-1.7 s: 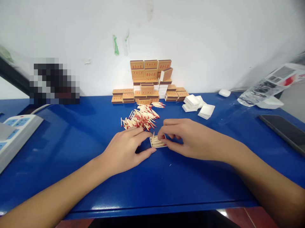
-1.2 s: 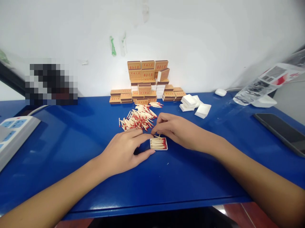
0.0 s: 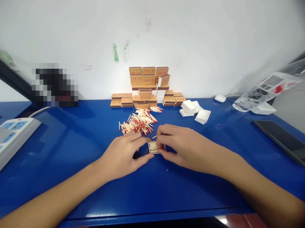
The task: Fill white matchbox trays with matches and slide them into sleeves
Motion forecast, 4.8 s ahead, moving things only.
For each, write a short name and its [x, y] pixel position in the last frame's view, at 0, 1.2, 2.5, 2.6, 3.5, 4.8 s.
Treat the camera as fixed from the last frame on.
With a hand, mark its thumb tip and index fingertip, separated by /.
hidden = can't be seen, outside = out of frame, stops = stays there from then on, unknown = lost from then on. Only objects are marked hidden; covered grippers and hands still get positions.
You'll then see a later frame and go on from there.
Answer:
white matchbox tray: [157, 148] [155, 146] [155, 145] [153, 147] [155, 141] [155, 142]
left hand: [153, 153]/[151, 144] [158, 164]/[145, 153] [158, 157]/[147, 144] [158, 159]/[145, 145] [152, 148]/[148, 141] [149, 147]/[147, 142]
right hand: [162, 148]/[162, 151] [162, 134]/[159, 132] [162, 138]/[166, 141] [161, 140]/[164, 145] [165, 122]/[165, 124] [157, 143]/[153, 149]

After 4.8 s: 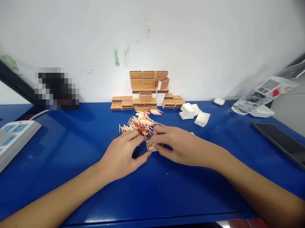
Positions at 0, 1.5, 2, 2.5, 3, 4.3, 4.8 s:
right hand: [157, 146]/[152, 152] [159, 143]/[159, 146] [160, 135]/[162, 138] [164, 124]/[165, 125] [157, 147]/[160, 150] [160, 122]/[161, 124] [161, 124]/[162, 124]

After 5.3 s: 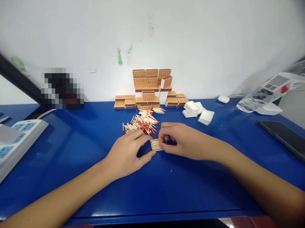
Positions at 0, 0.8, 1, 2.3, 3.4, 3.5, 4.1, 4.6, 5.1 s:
white matchbox tray: [158, 144] [158, 144] [158, 144] [158, 144] [158, 144] [158, 144] [158, 144] [158, 144] [164, 136]
brown matchbox sleeve: [172, 94] [172, 94] [172, 94] [172, 94] [172, 94] [172, 94] [180, 89] [152, 132] [150, 127]
left hand: [154, 150]/[154, 141] [153, 151]/[153, 142] [153, 151]/[153, 142] [153, 149]/[152, 141] [153, 151]/[152, 142] [152, 150]/[152, 141] [153, 151]/[153, 141] [153, 140]/[151, 126] [147, 135]/[145, 121]
right hand: [162, 144]/[165, 146] [162, 140]/[165, 144] [164, 141]/[167, 143] [199, 140]/[199, 129] [187, 97]/[187, 97] [185, 95]/[185, 95] [183, 89]/[189, 94] [158, 129]/[163, 137] [170, 142]/[170, 136]

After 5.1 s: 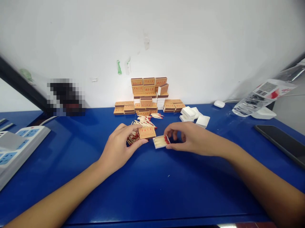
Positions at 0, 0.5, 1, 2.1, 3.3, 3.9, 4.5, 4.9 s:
white matchbox tray: [161, 141] [165, 135] [164, 132] hidden hidden hidden hidden hidden
brown matchbox sleeve: [147, 132] [148, 134] [148, 133] [147, 131] [119, 104] stops
white matchbox tray: [196, 138] [196, 138] [196, 138] [196, 138] hidden [194, 136] [158, 149] [156, 152]
left hand: [145, 140]/[143, 127] [144, 141]/[145, 127] [145, 141]/[145, 127] [146, 140]/[142, 127] [118, 112]/[113, 106] [144, 137]/[146, 134] [156, 161]/[152, 143] [156, 162]/[150, 149]
right hand: [167, 147]/[167, 141] [171, 141]/[168, 132] [170, 139]/[168, 131] [154, 152]/[147, 125] [174, 123]/[171, 124] [191, 142]/[197, 138] [167, 155]/[163, 146] [164, 121]/[163, 120]

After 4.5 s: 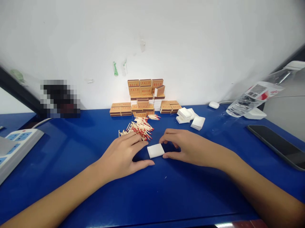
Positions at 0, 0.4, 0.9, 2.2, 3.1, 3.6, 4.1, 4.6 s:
small bunch of red-tipped matches: [153, 117] [153, 117] [153, 119] [161, 131] [161, 137] [152, 152] [153, 155] [156, 153]
left hand: [154, 163]/[149, 145] [153, 164]/[148, 151] [153, 166]/[146, 151] [152, 162]/[148, 151] [151, 161]/[148, 151] [152, 162]/[148, 152] [145, 152]/[143, 155] [148, 154]/[149, 154]
right hand: [164, 156]/[160, 147] [161, 122]/[160, 121] [155, 121]/[158, 120] [164, 133]/[168, 134] [163, 140]/[168, 141] [157, 152]/[159, 151] [164, 153]/[166, 155] [163, 143]/[164, 146]

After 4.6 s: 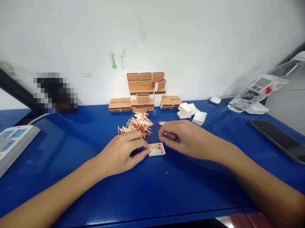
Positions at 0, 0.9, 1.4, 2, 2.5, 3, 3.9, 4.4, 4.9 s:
left hand: [148, 150]/[149, 150] [154, 160]/[149, 143] [151, 156]/[149, 147] [152, 157]/[151, 146] stops
right hand: [164, 138]/[165, 141] [165, 134]/[167, 137] [160, 135]/[159, 137] [165, 124]/[166, 124] [167, 126]/[169, 129] [163, 135]/[166, 137] [170, 123]/[169, 123] [167, 124]/[168, 125] [167, 128]/[170, 131]

